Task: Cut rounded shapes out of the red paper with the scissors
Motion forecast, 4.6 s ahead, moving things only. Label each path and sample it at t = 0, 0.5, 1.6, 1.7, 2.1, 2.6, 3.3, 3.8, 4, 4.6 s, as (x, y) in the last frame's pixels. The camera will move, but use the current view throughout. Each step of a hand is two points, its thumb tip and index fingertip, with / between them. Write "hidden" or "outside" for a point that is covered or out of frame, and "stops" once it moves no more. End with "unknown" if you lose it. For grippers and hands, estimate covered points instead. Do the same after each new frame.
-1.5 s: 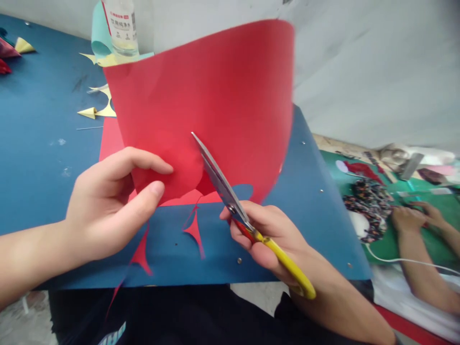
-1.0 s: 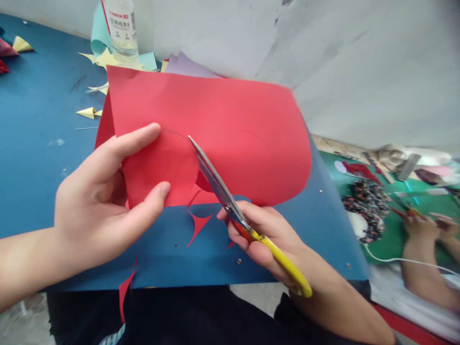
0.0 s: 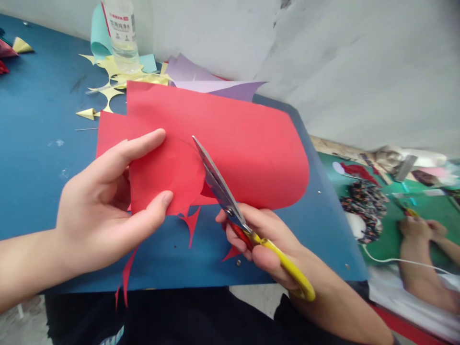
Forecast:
red paper sheet with rounded cutouts: (212, 144) (217, 140) (219, 143) (218, 144) (210, 137) (175, 140) (181, 137) stops
left hand: (170, 200)/(166, 132) (162, 201)/(160, 121) (166, 208)/(162, 125) (165, 207)/(161, 126) (163, 205)/(160, 126) (164, 208)/(167, 128) (162, 211)/(170, 129) (160, 205)/(163, 124) (157, 204)/(163, 125) (159, 191)/(168, 123)
right hand: (259, 264)/(215, 226) (257, 262)/(217, 225) (260, 265)/(213, 224) (262, 266)/(213, 225) (256, 267)/(216, 228) (259, 266)/(217, 230) stops

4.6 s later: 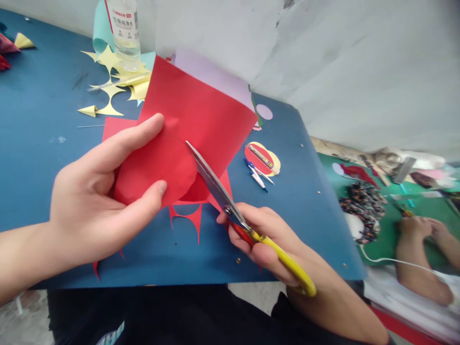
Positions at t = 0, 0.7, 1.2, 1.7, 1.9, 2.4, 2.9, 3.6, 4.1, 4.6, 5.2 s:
red paper sheet with rounded cutouts: (181, 132) (182, 148) (183, 144) (183, 150) (181, 150) (181, 152) (181, 151) (180, 153) (182, 156) (186, 154) (184, 153)
left hand: (161, 187)/(171, 118) (167, 199)/(170, 127) (167, 198)/(178, 124) (159, 195)/(183, 127) (158, 195)/(178, 127) (159, 194)/(181, 126) (158, 193)/(177, 125) (161, 195)/(174, 130) (164, 199)/(177, 131) (169, 189)/(174, 149) (170, 181)/(164, 137)
right hand: (258, 260)/(219, 230) (264, 263)/(218, 228) (262, 268)/(221, 229) (258, 262)/(221, 230) (257, 261)/(221, 231) (255, 261)/(222, 233) (254, 258)/(225, 235) (258, 267)/(219, 231) (253, 264)/(220, 231) (248, 262)/(221, 225) (243, 265)/(218, 224)

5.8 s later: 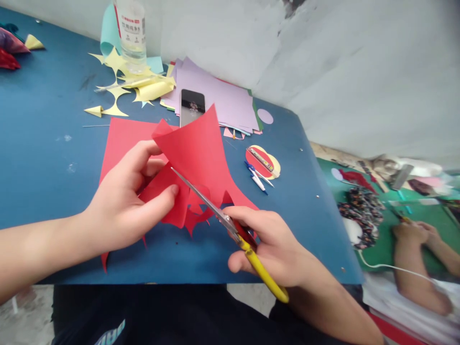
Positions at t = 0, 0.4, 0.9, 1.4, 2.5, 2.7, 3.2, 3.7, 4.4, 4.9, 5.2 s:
red paper sheet with rounded cutouts: (193, 161) (186, 156) (186, 155) (187, 156) (186, 159) (186, 159) (184, 160) (184, 160) (177, 161) (183, 169) (189, 170)
scissors with yellow and red handles: (235, 233) (241, 227) (241, 227) (236, 228) (233, 229) (233, 230) (232, 229) (232, 228) (229, 228) (225, 226) (221, 224)
left hand: (179, 189)/(184, 151) (177, 180)/(175, 134) (179, 183)/(175, 135) (181, 187)/(173, 141) (182, 193)/(178, 148) (181, 192)/(178, 148) (186, 198)/(179, 148) (183, 198)/(180, 149) (182, 196)/(181, 159) (178, 194)/(185, 169) (180, 199)/(192, 182)
right hand: (227, 276)/(220, 230) (241, 270)/(219, 222) (239, 268)/(219, 222) (229, 268)/(220, 226) (230, 271)/(217, 223) (230, 271)/(219, 224) (226, 270)/(216, 225) (223, 266)/(215, 224) (212, 260)/(214, 225) (206, 254)/(216, 230) (204, 255)/(214, 231)

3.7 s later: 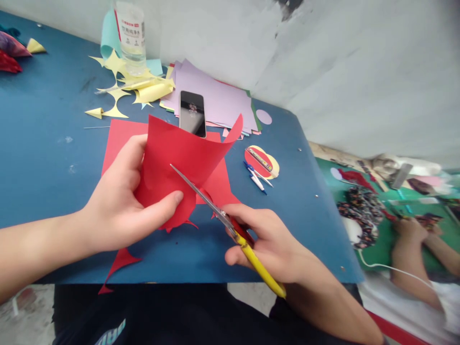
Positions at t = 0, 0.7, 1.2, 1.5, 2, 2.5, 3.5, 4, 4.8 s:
red paper sheet with rounded cutouts: (183, 160) (176, 162) (182, 169) (188, 170) (176, 173) (175, 170) (179, 155) (180, 154) (180, 148)
scissors with yellow and red handles: (231, 227) (228, 227) (224, 225) (221, 224) (221, 222) (224, 224) (232, 225) (235, 223) (240, 224)
left hand: (183, 198)/(179, 149) (181, 195)/(180, 159) (177, 194)/(184, 169) (179, 199)/(191, 181) (180, 196)/(189, 178) (177, 194)/(188, 175) (173, 177)/(172, 146) (172, 172)/(162, 132) (175, 167)/(175, 134)
right hand: (221, 264)/(214, 223) (212, 258)/(213, 224) (206, 253)/(215, 230) (203, 254)/(214, 231) (203, 246)/(211, 225) (204, 250)/(209, 221) (216, 253)/(215, 218) (227, 253)/(217, 219) (236, 253)/(218, 219)

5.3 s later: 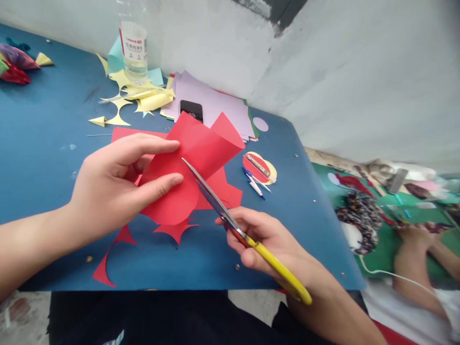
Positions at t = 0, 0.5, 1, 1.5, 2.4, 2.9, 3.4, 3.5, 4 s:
red paper sheet with rounded cutouts: (190, 158) (194, 156) (194, 152) (196, 154) (200, 165) (201, 167) (199, 168) (200, 167) (201, 171)
left hand: (181, 180)/(180, 148) (182, 179)/(174, 139) (178, 176)/(174, 142) (180, 177)/(182, 146) (180, 177)/(181, 149) (179, 177)/(180, 152) (180, 181)/(185, 157) stops
right hand: (238, 262)/(216, 225) (244, 267)/(215, 229) (252, 268)/(216, 229) (251, 269)/(218, 230) (244, 268)/(219, 230) (246, 263)/(218, 232) (243, 259)/(216, 229) (242, 260)/(214, 230) (245, 257)/(213, 232)

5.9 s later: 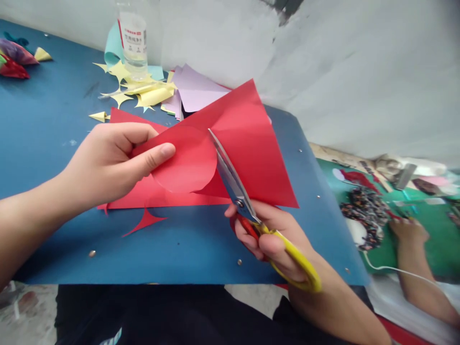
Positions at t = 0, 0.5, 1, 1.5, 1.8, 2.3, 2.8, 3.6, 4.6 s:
red paper sheet with rounded cutouts: (212, 151) (211, 159) (209, 161) (209, 156) (221, 150) (222, 152) (218, 153) (216, 152) (209, 152)
left hand: (171, 150)/(146, 172) (175, 161)/(134, 176) (174, 160)/(146, 178) (171, 147)/(155, 166) (170, 146)/(152, 145) (194, 170)/(174, 191) (181, 171)/(147, 197) (173, 167)/(148, 192) (182, 166)/(162, 189)
right hand: (261, 242)/(225, 219) (267, 246)/(222, 219) (262, 249)/(223, 221) (266, 252)/(227, 221) (273, 243)/(232, 216) (272, 239)/(231, 214) (268, 242)/(226, 212) (272, 246)/(230, 216) (256, 250)/(224, 215)

